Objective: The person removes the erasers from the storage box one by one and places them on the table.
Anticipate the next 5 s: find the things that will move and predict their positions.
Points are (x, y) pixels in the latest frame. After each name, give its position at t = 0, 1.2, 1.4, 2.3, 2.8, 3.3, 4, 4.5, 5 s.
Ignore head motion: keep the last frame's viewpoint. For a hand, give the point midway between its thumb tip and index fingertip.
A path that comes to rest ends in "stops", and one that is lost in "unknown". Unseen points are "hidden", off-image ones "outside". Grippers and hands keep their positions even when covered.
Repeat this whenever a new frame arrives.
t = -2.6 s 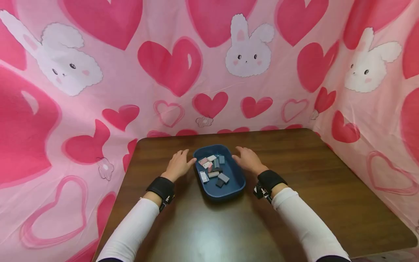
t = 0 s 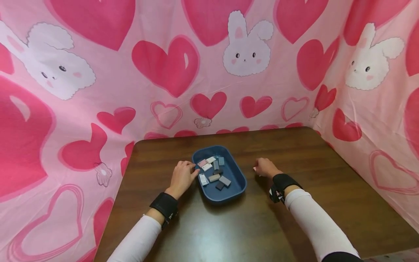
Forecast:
white eraser: (211, 159) hidden hidden hidden (215, 149) (248, 152) (254, 162) stops
right hand: (253, 170) (203, 161) (203, 160) (203, 160) (212, 150) (246, 154) (253, 160) (225, 146) (197, 163)

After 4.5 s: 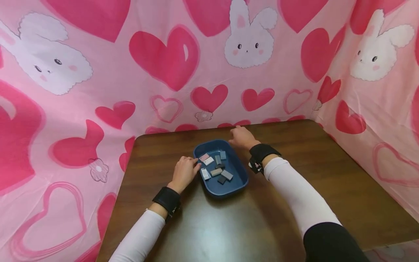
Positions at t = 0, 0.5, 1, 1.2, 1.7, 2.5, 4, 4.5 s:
pink eraser: (204, 157) hidden hidden hidden (207, 144) hidden hidden (275, 154)
right hand: (227, 140) (200, 158) (197, 162) (197, 161) (205, 147) (271, 152) (221, 132) (202, 161)

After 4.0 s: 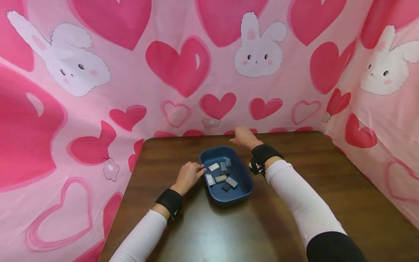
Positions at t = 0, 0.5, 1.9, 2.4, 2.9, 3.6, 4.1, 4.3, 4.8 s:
white eraser: (213, 167) hidden (215, 151) (266, 147) hidden hidden (283, 174) stops
gray-green eraser: (223, 166) (223, 166) (223, 166) (223, 166) (223, 166) (223, 166) (223, 166) (223, 166) (230, 159)
right hand: (227, 139) (207, 167) (213, 153) (265, 149) (278, 173) (259, 153) (213, 165) (214, 163) (216, 170)

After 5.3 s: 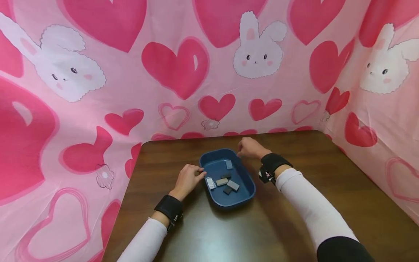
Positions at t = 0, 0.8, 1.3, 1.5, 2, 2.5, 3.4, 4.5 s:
gray-green eraser: (239, 154) (294, 172) (299, 174) stops
white eraser: (211, 183) (211, 183) (211, 183) (211, 183) (211, 183) (215, 177) (222, 166) (287, 186)
right hand: (236, 156) (294, 173) (282, 159) (263, 151) (209, 166) (207, 182) (218, 168) (287, 190)

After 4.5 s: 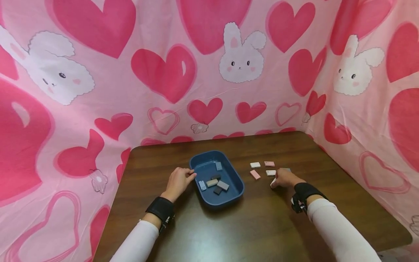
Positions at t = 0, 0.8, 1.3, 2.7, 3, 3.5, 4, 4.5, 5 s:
teal blue eraser: (219, 166) (219, 166) hidden hidden hidden (280, 177) (283, 177) stops
black eraser: (215, 178) (215, 178) (215, 178) (215, 178) (215, 178) (215, 178) (215, 178) (218, 170) (221, 163)
right hand: (273, 187) (220, 151) (209, 165) (253, 154) (276, 173) (281, 180) (263, 154) (208, 162) (207, 176)

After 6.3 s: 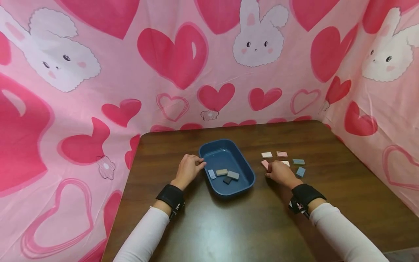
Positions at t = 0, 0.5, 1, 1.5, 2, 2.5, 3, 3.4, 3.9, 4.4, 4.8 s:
light blue eraser: (211, 174) (211, 174) (211, 174) hidden hidden hidden (182, 175) stops
left hand: (202, 163) (201, 163) (201, 163) (210, 177) (212, 176) (206, 167) (177, 177) (178, 177) (207, 157) (225, 176) (223, 172)
right hand: (266, 175) (262, 165) (243, 165) (243, 167) stops

